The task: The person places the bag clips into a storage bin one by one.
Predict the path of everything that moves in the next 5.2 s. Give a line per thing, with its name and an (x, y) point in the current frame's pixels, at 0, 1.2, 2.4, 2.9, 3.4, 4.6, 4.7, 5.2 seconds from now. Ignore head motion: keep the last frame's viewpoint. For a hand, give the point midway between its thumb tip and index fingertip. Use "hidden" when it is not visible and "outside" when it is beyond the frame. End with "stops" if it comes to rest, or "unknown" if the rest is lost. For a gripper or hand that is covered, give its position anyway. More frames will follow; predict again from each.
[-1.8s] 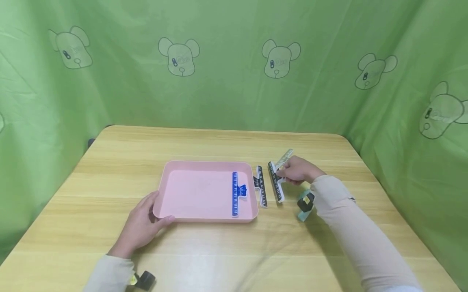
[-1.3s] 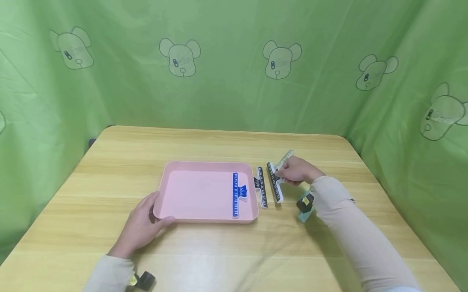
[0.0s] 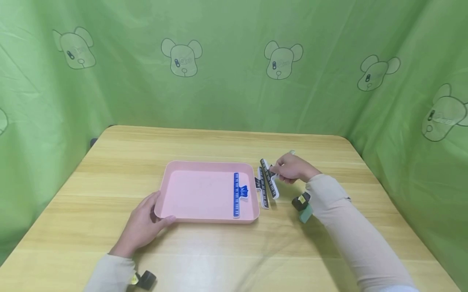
black bag clip: (269, 178) (261, 173) (253, 173) (250, 173) (248, 174) (242, 177) stops
right hand: (285, 173) (278, 168) (268, 167) (266, 168) (263, 169) (256, 171) (255, 171) (252, 173)

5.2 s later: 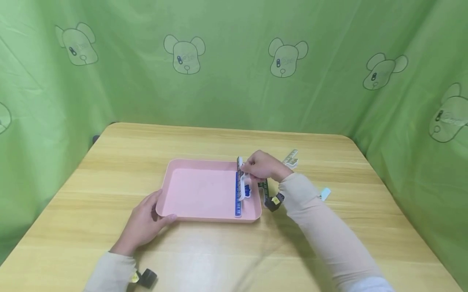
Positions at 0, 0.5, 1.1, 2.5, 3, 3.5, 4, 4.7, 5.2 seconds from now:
black bag clip: (241, 178) (238, 179) (235, 180) (232, 184) (229, 186) (225, 188) stops
right hand: (255, 172) (251, 174) (249, 175) (247, 178) (244, 179) (241, 180) (239, 182) (241, 185) (243, 185)

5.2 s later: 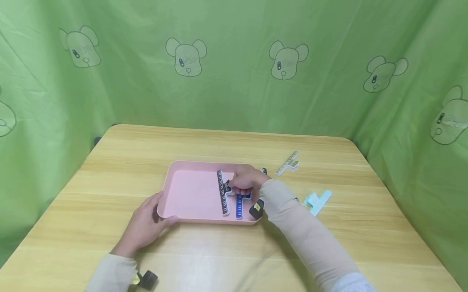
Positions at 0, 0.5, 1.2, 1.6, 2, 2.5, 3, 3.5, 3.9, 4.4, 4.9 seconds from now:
right hand: (243, 187) (244, 189) (246, 190) (246, 191) (247, 192) (248, 194) (248, 195) (247, 193) (249, 192) (253, 188) (258, 185)

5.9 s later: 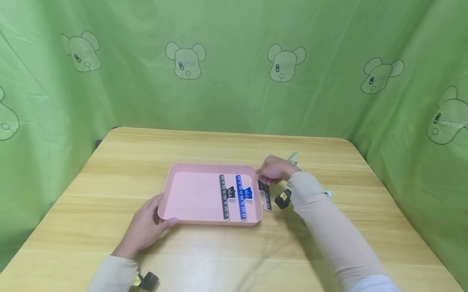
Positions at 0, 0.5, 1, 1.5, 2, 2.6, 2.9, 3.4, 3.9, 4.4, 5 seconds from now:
right hand: (270, 177) (279, 168) (285, 165) (293, 163) (300, 167) (303, 171) (304, 171) (304, 170) (302, 169) (301, 167) (303, 164)

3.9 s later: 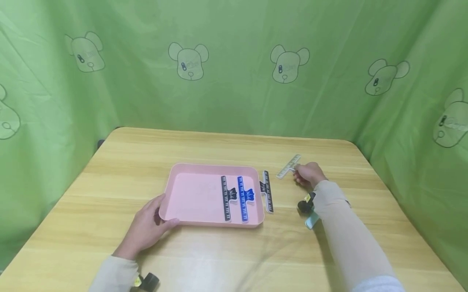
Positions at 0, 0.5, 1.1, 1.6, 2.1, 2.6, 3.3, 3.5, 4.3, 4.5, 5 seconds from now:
pale yellow and white bag clip: (290, 166) (289, 165) (292, 166) (293, 166) (294, 166) (293, 164) (291, 162) (290, 162) (285, 158) (284, 158) (281, 159)
right hand: (305, 171) (304, 168) (305, 166) (307, 165) (306, 164) (305, 163) (302, 160) (301, 160) (297, 157) stops

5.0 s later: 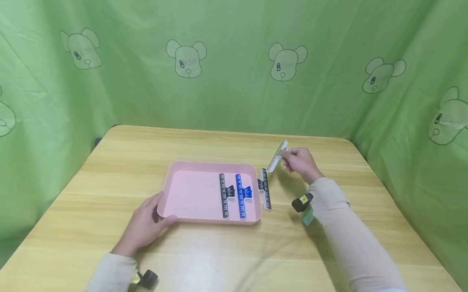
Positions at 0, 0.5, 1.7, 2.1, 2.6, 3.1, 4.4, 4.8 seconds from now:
pale yellow and white bag clip: (277, 156) (274, 156) (264, 157) (261, 157) (260, 157) (256, 157) (252, 160) (249, 159)
right hand: (292, 156) (290, 155) (279, 156) (276, 157) (275, 157) (272, 157) (268, 159) (264, 158)

